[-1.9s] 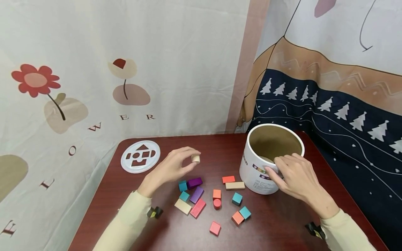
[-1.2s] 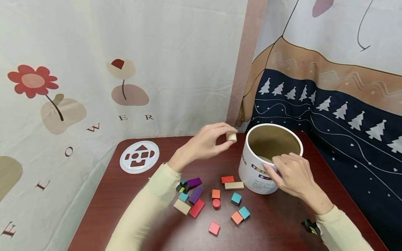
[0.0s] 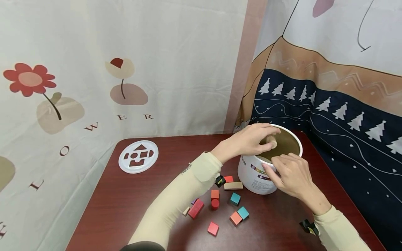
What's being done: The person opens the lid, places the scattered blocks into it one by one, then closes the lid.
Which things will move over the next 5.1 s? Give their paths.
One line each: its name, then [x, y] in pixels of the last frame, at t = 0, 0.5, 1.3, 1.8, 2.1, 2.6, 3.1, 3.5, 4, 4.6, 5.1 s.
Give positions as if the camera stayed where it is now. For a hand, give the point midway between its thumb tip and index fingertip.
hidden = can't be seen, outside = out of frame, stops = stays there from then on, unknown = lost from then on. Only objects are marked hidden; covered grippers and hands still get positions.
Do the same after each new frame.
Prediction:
magenta-purple rectangular block: [194, 183] [194, 183] [194, 183] [194, 183] [194, 183] [194, 183] [194, 183] [194, 182] [192, 181] [194, 172] [206, 156]
left hand: [272, 139] [273, 137] [252, 134] [222, 141] [205, 152] [188, 173] [188, 183] [187, 183] [188, 182] [189, 174] [200, 157]

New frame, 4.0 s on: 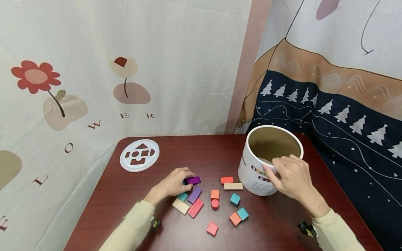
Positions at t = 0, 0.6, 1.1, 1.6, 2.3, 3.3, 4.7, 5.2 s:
magenta-purple rectangular block: [193, 181] [195, 172] [207, 156] [222, 140] [253, 130] hidden hidden hidden
left hand: [189, 182] [189, 173] [201, 156] [215, 141] [246, 130] [277, 139] [237, 140] [202, 157]

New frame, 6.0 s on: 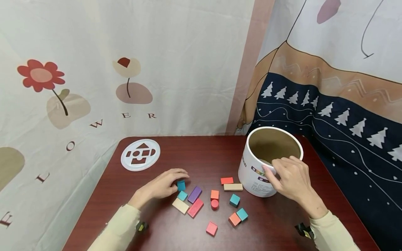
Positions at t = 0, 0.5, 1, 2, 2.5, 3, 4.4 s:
blue triangular block: [182, 186] [180, 187] [179, 186] [192, 165] [217, 149] [244, 138] hidden
left hand: [177, 182] [176, 188] [175, 189] [189, 168] [212, 151] [241, 140] [276, 138]

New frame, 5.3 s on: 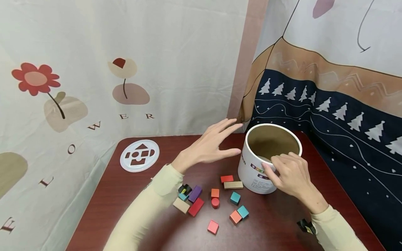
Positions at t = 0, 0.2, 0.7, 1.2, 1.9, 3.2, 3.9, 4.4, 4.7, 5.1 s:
teal cube block: [182, 197] [182, 197] [182, 197] [182, 197] [184, 194] [182, 182] [205, 158] [227, 141] [244, 136] [260, 134]
left hand: [235, 138] [219, 142] [189, 161] [183, 185] [183, 196] [180, 183] [203, 159] [225, 143] [244, 137] [260, 136]

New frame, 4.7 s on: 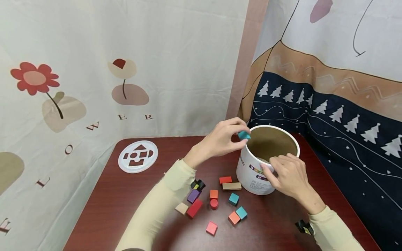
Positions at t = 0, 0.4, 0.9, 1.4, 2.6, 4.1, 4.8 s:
teal cube block: [244, 136] [260, 134] [267, 138] hidden hidden hidden hidden
left hand: [243, 138] [259, 137] [267, 140] [269, 138] [219, 153] [192, 191] [190, 190]

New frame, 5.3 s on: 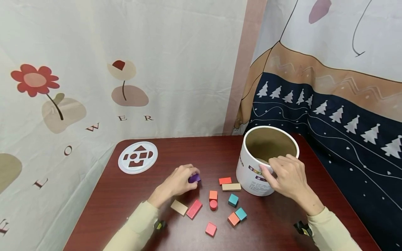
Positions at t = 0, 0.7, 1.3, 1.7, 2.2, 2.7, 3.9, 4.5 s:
violet rectangular block: [194, 179] [213, 150] [243, 132] [261, 130] [270, 135] hidden hidden hidden
left hand: [192, 179] [213, 150] [245, 132] [262, 129] [271, 134] [272, 133] [232, 139] [214, 171]

